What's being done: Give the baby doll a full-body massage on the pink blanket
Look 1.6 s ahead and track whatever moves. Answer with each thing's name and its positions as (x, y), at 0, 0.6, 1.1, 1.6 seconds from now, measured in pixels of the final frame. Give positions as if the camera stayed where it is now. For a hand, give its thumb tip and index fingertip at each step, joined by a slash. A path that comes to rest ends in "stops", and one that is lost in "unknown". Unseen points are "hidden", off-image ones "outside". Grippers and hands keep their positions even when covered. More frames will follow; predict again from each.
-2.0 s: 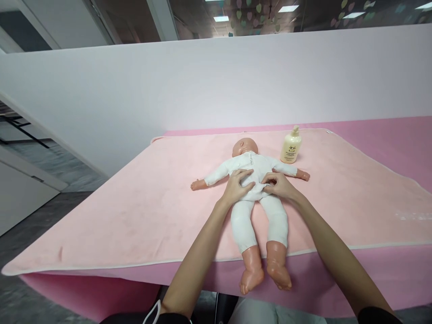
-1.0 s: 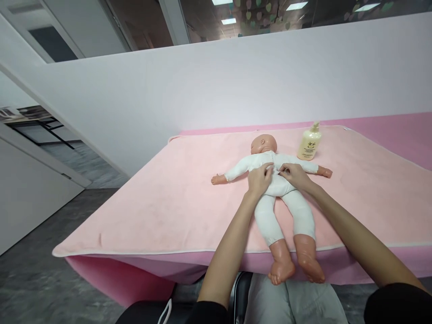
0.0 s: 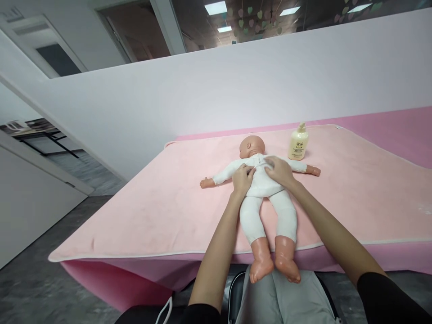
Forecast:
right hand: (268, 165)/(264, 159) (265, 167)/(262, 167) (264, 168)/(260, 169) (261, 162)/(260, 160)

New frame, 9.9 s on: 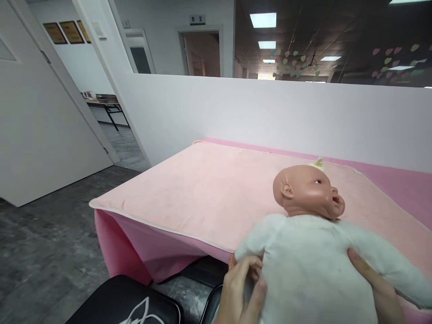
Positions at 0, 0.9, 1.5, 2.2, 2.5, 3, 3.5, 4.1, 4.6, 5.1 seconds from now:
baby doll with white cloth body: (317, 279) (274, 195) (275, 196) (275, 197) (275, 197) (275, 197) (278, 198) (274, 197) (274, 201) (274, 201)
left hand: (266, 274)/(271, 268) (262, 180)/(257, 176) (269, 188)/(263, 185) (262, 185)/(257, 195) (262, 186)/(257, 196) (261, 184)/(257, 192) (282, 168)/(276, 161) (271, 164)/(268, 159) stops

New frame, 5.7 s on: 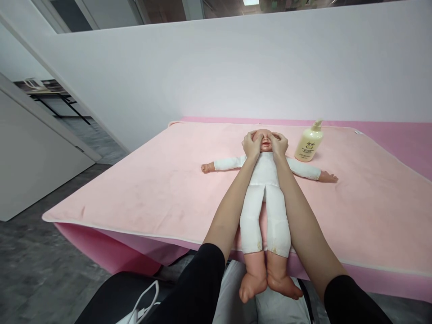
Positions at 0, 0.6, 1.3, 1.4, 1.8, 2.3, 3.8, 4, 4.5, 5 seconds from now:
left hand: (259, 135)/(258, 132) (259, 134)/(257, 132) (255, 135)/(257, 133) (261, 134)/(256, 133) (257, 134)/(256, 133) (252, 139)/(257, 133) (263, 149)/(254, 137) (260, 147)/(255, 137) (261, 145)/(255, 137) (264, 147)/(256, 137)
right hand: (272, 136)/(271, 133) (272, 135)/(271, 135) (270, 134)/(269, 135) (267, 134)/(270, 135) (270, 133)/(271, 136) (274, 137)/(274, 134) (263, 149)/(271, 137) stops

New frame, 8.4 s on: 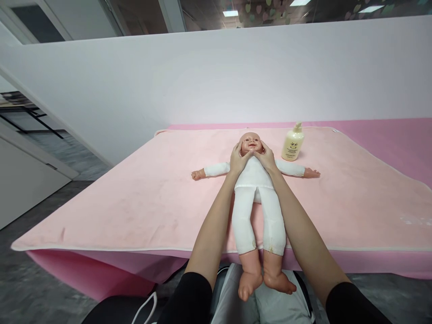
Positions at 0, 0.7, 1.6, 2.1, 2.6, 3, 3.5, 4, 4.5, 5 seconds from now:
left hand: (253, 151)/(243, 141) (245, 146)/(244, 140) (284, 124)/(292, 125) (275, 125)/(288, 124) (279, 124)/(289, 124) (278, 125)/(289, 125) (278, 124)/(289, 123) (265, 160)/(271, 166) (263, 178)/(260, 164) (240, 172)/(240, 164)
right hand: (251, 152)/(258, 139) (261, 149)/(258, 140) (302, 129)/(303, 115) (297, 131)/(293, 121) (297, 128)/(291, 122) (299, 127)/(293, 118) (298, 129)/(292, 120) (304, 128)/(308, 108) (288, 126)/(279, 106) (253, 185)/(240, 188)

